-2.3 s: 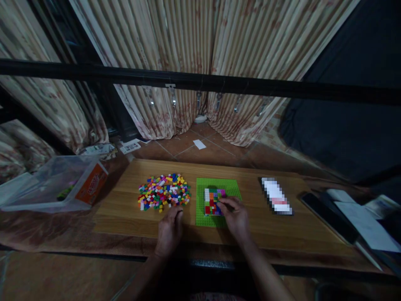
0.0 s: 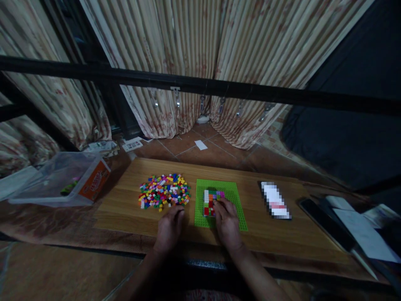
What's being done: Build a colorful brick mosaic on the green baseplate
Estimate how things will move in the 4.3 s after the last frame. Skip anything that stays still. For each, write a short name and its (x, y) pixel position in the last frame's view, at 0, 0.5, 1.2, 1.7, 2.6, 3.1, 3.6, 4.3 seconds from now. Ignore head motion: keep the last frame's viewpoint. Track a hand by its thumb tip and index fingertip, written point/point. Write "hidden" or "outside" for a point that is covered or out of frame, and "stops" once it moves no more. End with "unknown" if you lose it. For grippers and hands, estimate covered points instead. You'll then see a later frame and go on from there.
small green brick: hidden hidden (209, 230) (219, 203) (215, 200) (215, 199) hidden hidden
left hand: (182, 212)/(184, 210) (199, 231)/(199, 231) (206, 232)/(205, 231) (190, 218)/(186, 224) (192, 219)/(186, 223) (193, 219)/(186, 221) (206, 213)/(199, 211) (208, 207)/(206, 203)
right hand: (217, 209)/(212, 202) (201, 233)/(195, 227) (213, 233)/(210, 229) (220, 204)/(217, 202) (218, 204)/(212, 201) (220, 204)/(212, 203) (219, 213)/(213, 204) (235, 207)/(231, 205)

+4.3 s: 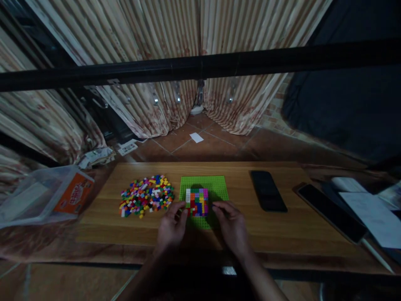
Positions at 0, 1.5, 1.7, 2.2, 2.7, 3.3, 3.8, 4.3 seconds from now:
left hand: (187, 210)/(187, 205) (187, 213)/(186, 205) (187, 214)/(187, 206) (163, 206)/(165, 199) (153, 210)/(155, 203) (154, 208)/(157, 207) (155, 207)/(157, 207) (151, 214)/(156, 213)
right hand: (216, 207)/(212, 206) (202, 198)/(209, 194) (202, 199)/(209, 194) (203, 200)/(209, 193) (207, 203)/(212, 195) (207, 202)/(211, 195) (206, 203)/(210, 197) (185, 215)/(186, 205)

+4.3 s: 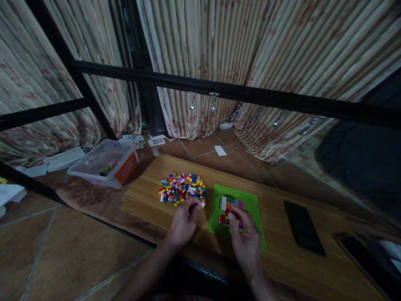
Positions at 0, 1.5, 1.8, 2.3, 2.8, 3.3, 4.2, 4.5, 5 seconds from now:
small lilac brick: (202, 204) (239, 210) (240, 210) (238, 211) hidden hidden hidden hidden hidden
small pink brick: hidden hidden hidden hidden hidden (231, 236) (240, 210) stops
left hand: (200, 206)/(202, 206) (210, 222)/(208, 225) (211, 222)/(209, 225) (210, 223)/(209, 225) (221, 237)/(220, 235) (225, 236)/(225, 227) (218, 226)/(219, 205) (217, 227)/(219, 205) (219, 231)/(220, 207)
right hand: (232, 218)/(230, 209) (241, 212)/(239, 210) (241, 211)/(240, 209) (239, 209)/(240, 211) (229, 238)/(223, 229) (236, 241)/(227, 231) (241, 211)/(240, 207) stops

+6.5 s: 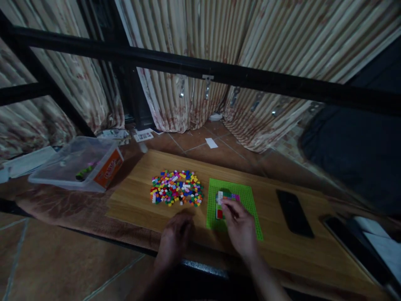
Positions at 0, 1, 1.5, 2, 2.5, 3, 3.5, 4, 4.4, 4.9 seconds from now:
small pink brick: (221, 201) (239, 203) (238, 202) (238, 204) (238, 204) (238, 204) (238, 204) hidden hidden hidden
small pink brick: hidden hidden hidden hidden hidden hidden hidden (236, 234) (242, 212) (234, 203)
left hand: (188, 224)/(192, 221) (212, 220)/(216, 205) (211, 222)/(217, 202) (210, 222)/(214, 203) (187, 191)/(189, 194) (186, 192)/(189, 193) (215, 212)/(217, 215) (246, 233)/(238, 234) (230, 218)/(226, 219) (218, 215)/(215, 206)
right hand: (224, 206)/(221, 203) (242, 202)/(241, 199) (240, 201)/(237, 200) (247, 208)/(242, 207) (250, 218)/(246, 216) (250, 217)/(244, 214) (252, 216)/(245, 211) (247, 236)/(235, 235) (251, 216)/(244, 214) (240, 205)/(236, 204)

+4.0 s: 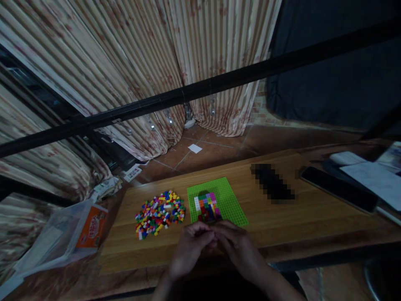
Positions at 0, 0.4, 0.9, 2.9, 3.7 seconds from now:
small pink brick: (214, 237) (218, 210) (213, 204) (218, 211) (218, 211)
left hand: (216, 233)/(214, 236) (205, 223)/(205, 226) (201, 224)/(198, 215) (201, 233)/(201, 218) (200, 231)/(200, 221)
right hand: (216, 236)/(208, 240) (223, 212)/(218, 212) (214, 205)/(213, 205) (179, 223)/(179, 223) (177, 222)/(174, 224)

